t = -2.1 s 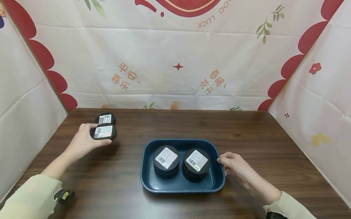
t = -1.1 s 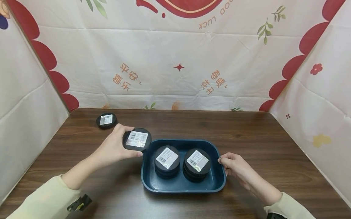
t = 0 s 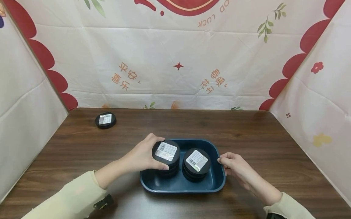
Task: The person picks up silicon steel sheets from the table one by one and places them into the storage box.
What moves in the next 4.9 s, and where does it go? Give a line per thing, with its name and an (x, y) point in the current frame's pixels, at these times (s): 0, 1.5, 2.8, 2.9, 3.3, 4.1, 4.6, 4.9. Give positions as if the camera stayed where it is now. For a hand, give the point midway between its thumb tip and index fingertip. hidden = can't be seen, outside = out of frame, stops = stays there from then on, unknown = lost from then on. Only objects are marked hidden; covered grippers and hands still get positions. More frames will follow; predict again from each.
left hand: (172, 153) (173, 154) (162, 149) (160, 148) (150, 145) (136, 139) (126, 131) (120, 128)

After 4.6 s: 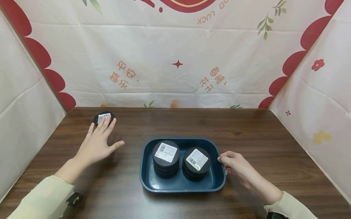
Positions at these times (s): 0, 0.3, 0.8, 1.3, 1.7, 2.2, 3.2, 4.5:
left hand: (125, 131) (119, 127) (110, 119) (107, 118) (108, 117) (109, 118) (110, 121) (113, 120)

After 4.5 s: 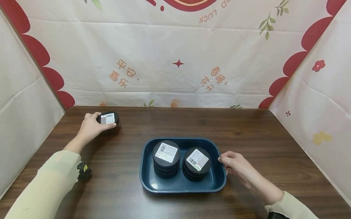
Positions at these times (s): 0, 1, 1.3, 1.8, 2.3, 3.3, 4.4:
black round disc with white label: (108, 119) (120, 119) (128, 122) (136, 123) (146, 127) (175, 144) (198, 156)
left hand: (113, 119) (126, 118) (134, 119) (143, 123) (154, 127) (181, 144) (204, 155)

